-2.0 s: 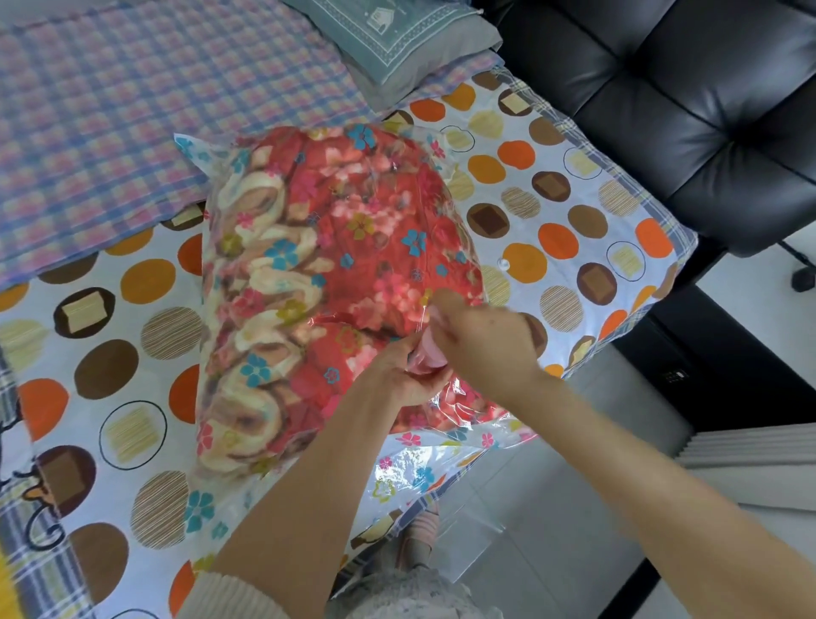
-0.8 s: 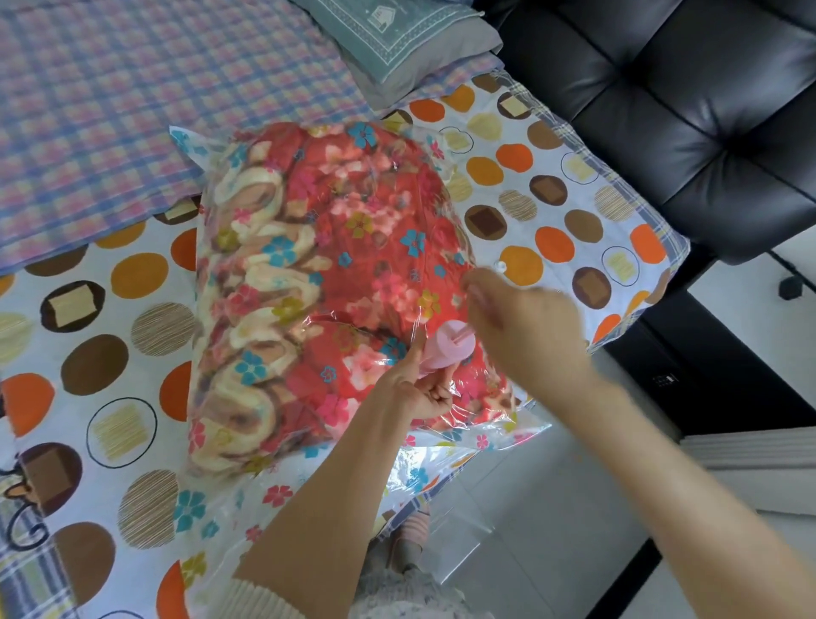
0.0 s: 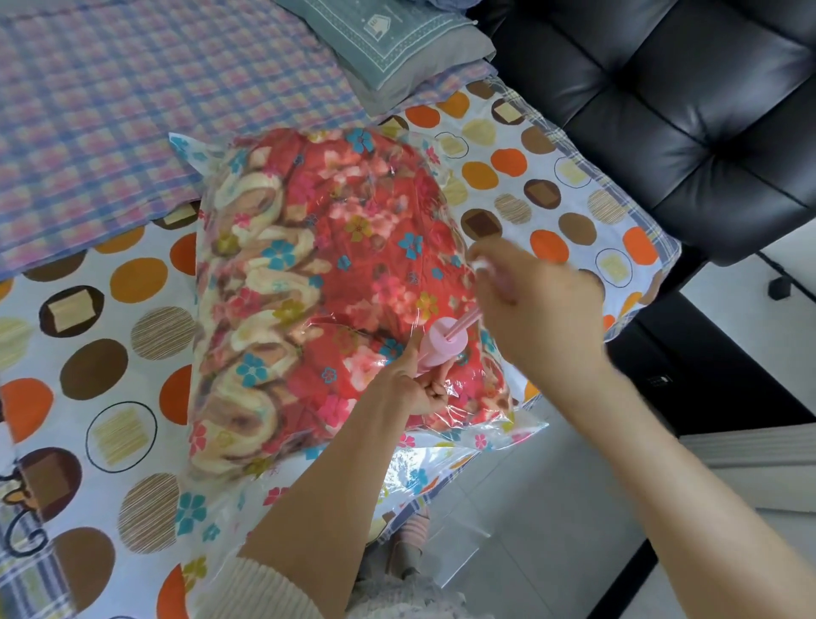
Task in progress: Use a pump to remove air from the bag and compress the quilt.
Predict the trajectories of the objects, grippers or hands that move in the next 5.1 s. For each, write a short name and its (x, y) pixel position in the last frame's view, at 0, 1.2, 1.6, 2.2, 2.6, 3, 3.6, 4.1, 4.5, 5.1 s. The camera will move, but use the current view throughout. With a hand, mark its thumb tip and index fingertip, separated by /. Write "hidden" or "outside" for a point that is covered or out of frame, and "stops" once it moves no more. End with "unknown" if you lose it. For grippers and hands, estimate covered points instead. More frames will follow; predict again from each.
pink hand pump: (447, 336) (442, 333) (439, 335) (430, 345) (437, 345) (437, 339) (448, 341) (432, 348) (431, 349) (446, 331)
left hand: (433, 331)/(447, 366) (429, 335)/(439, 365) (424, 339)/(444, 365) (427, 339)/(439, 370) (433, 337)/(445, 370) (427, 337)/(447, 369) (429, 335)/(452, 368) (456, 369)/(446, 332) (442, 373)/(433, 343) (443, 364)/(430, 331)
right hand: (499, 266)/(485, 262) (498, 247)/(486, 243) (490, 242)/(473, 242) (447, 312)/(441, 305) (455, 296)/(451, 284) (460, 307)/(462, 301) (486, 302)/(477, 291) (452, 314)/(452, 303) (441, 317)/(437, 305) (505, 241)/(491, 238)

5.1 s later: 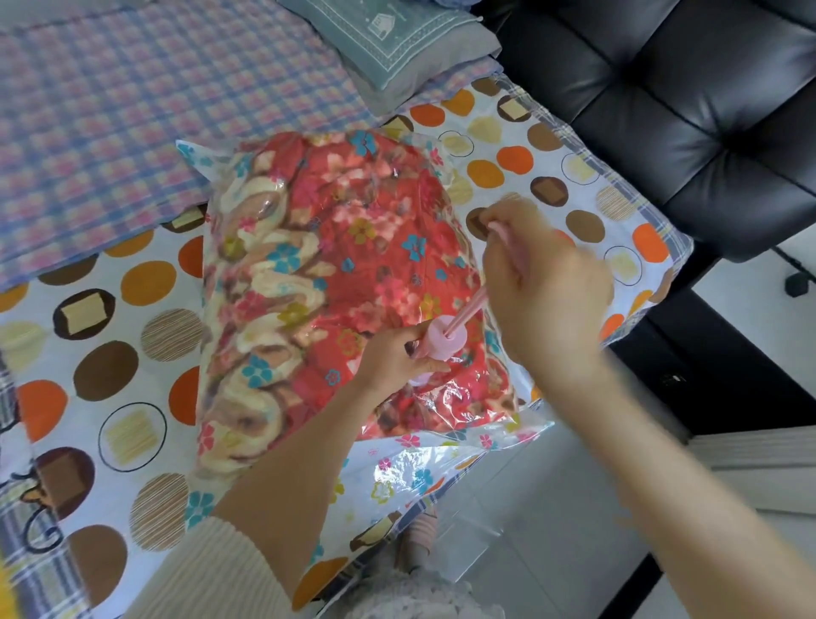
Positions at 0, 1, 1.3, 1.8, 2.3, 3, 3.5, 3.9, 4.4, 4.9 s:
pink hand pump: (447, 333) (444, 341) (434, 358) (448, 347) (446, 340) (448, 340) (439, 344) (446, 342) (438, 365) (447, 342)
left hand: (446, 366)/(433, 333) (446, 369)/(433, 340) (451, 378)/(438, 360) (448, 378)/(439, 344) (441, 369)/(432, 344) (448, 370)/(437, 340) (441, 371)/(428, 351) (443, 372)/(431, 347) (444, 380)/(439, 358) (449, 370)/(435, 340)
right hand: (504, 243)/(491, 240) (466, 287)/(466, 281) (452, 327)/(444, 311) (479, 279)/(466, 268) (494, 259)/(481, 249) (475, 258)/(481, 265) (474, 275)/(460, 249) (491, 277)/(480, 267) (461, 360)/(468, 339) (470, 290)/(468, 288)

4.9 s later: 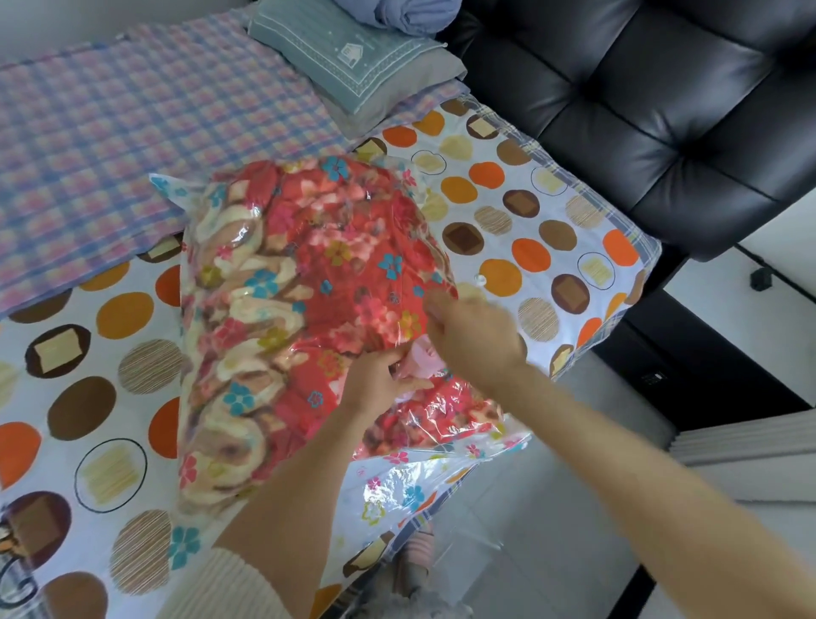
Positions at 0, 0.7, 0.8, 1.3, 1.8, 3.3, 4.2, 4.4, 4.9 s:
pink hand pump: (423, 357) (417, 374) (422, 361) (435, 351) (413, 363) (425, 351) (405, 370) (416, 354) (421, 354)
left hand: (428, 384)/(414, 355) (432, 394)/(419, 371) (429, 387)/(415, 365) (432, 385)/(419, 353) (422, 387)/(411, 364) (425, 383)/(416, 351) (418, 391)/(410, 374) (418, 387)/(410, 360) (421, 386)/(405, 365)
right hand: (440, 305)/(439, 304) (435, 343)/(435, 329) (429, 324)/(435, 316) (483, 250)/(474, 260) (444, 318)/(434, 316) (466, 255)/(455, 269) (426, 326)/(421, 332) (431, 270)/(433, 275) (458, 250)/(451, 252)

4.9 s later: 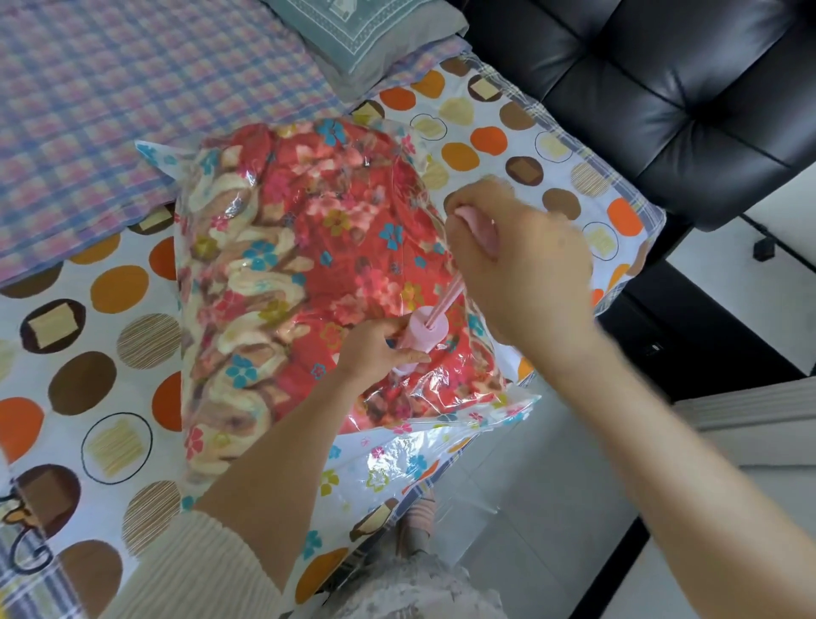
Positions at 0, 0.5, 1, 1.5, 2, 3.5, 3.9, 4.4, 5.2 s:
pink hand pump: (428, 324) (410, 343) (423, 337) (432, 325) (419, 333) (421, 330) (409, 345) (432, 318) (431, 324)
left hand: (426, 357)/(410, 336) (421, 358)/(408, 341) (431, 362)/(415, 338) (430, 359)/(415, 331) (428, 358)/(416, 338) (422, 356)/(410, 337) (344, 348)/(316, 313) (453, 360)/(439, 317) (437, 359)/(432, 319)
right hand: (472, 212)/(463, 216) (428, 294)/(430, 301) (441, 292)/(448, 301) (470, 206)/(463, 214) (437, 280)/(445, 285) (448, 279)/(443, 285) (422, 305)/(428, 309) (443, 246)/(448, 251) (458, 245)/(458, 255)

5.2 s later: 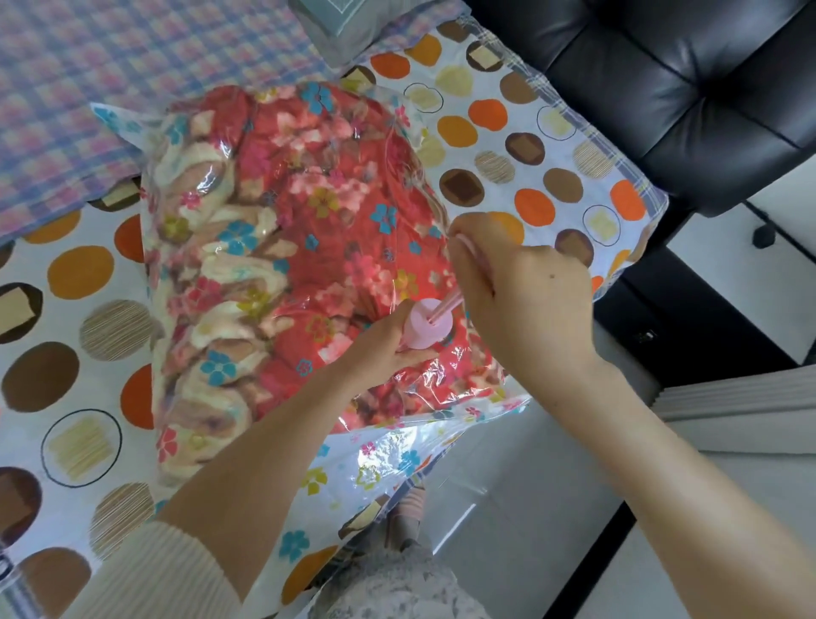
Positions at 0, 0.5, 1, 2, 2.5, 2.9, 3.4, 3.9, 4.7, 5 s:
pink hand pump: (431, 320) (417, 326) (406, 333) (407, 331) (427, 315) (428, 316) (405, 333) (413, 327) (419, 318) (403, 334)
left hand: (436, 356)/(430, 311) (422, 353)/(419, 309) (416, 353)/(407, 323) (424, 351)/(412, 307) (427, 351)/(413, 306) (427, 354)/(415, 308) (422, 356)/(414, 312) (421, 356)/(409, 314) stops
right hand: (469, 232)/(467, 243) (448, 268)/(439, 265) (424, 305)/(427, 286) (425, 284)/(419, 269) (469, 220)/(467, 218) (496, 205)/(482, 196) (443, 295)/(431, 289) (439, 293)/(435, 285) (454, 237)/(448, 237) (435, 303)/(432, 289)

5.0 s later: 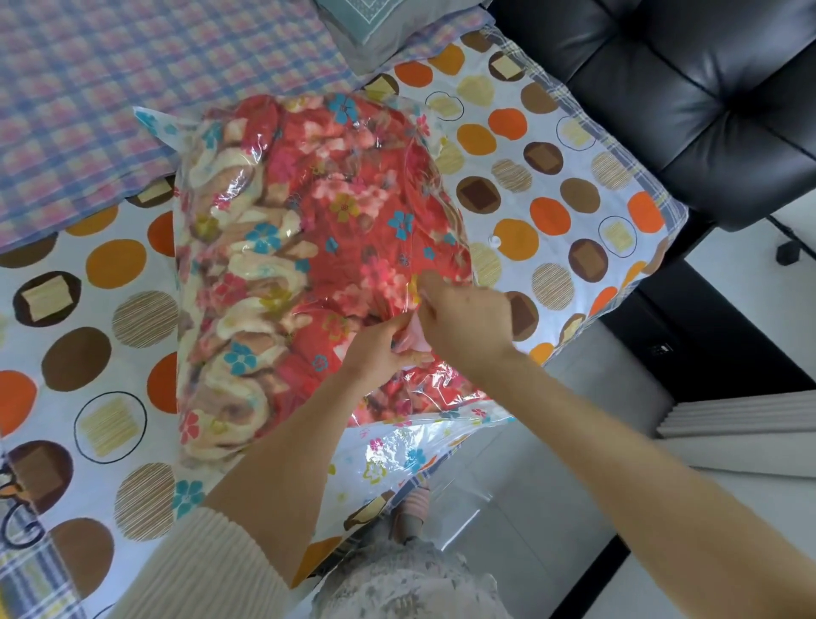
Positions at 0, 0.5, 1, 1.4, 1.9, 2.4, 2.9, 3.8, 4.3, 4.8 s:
pink hand pump: (413, 334) (431, 323) (434, 323) (427, 328) (415, 334) (433, 324) (430, 327) (421, 333) (433, 320) (434, 326)
right hand: (445, 305)/(442, 292) (474, 235)/(462, 238) (485, 257)/(464, 242) (465, 289)/(450, 278) (453, 294)/(454, 294) (486, 230)/(468, 225) (472, 279)/(452, 275) (459, 292)/(454, 292) (480, 230)/(469, 224) (484, 266)/(467, 247)

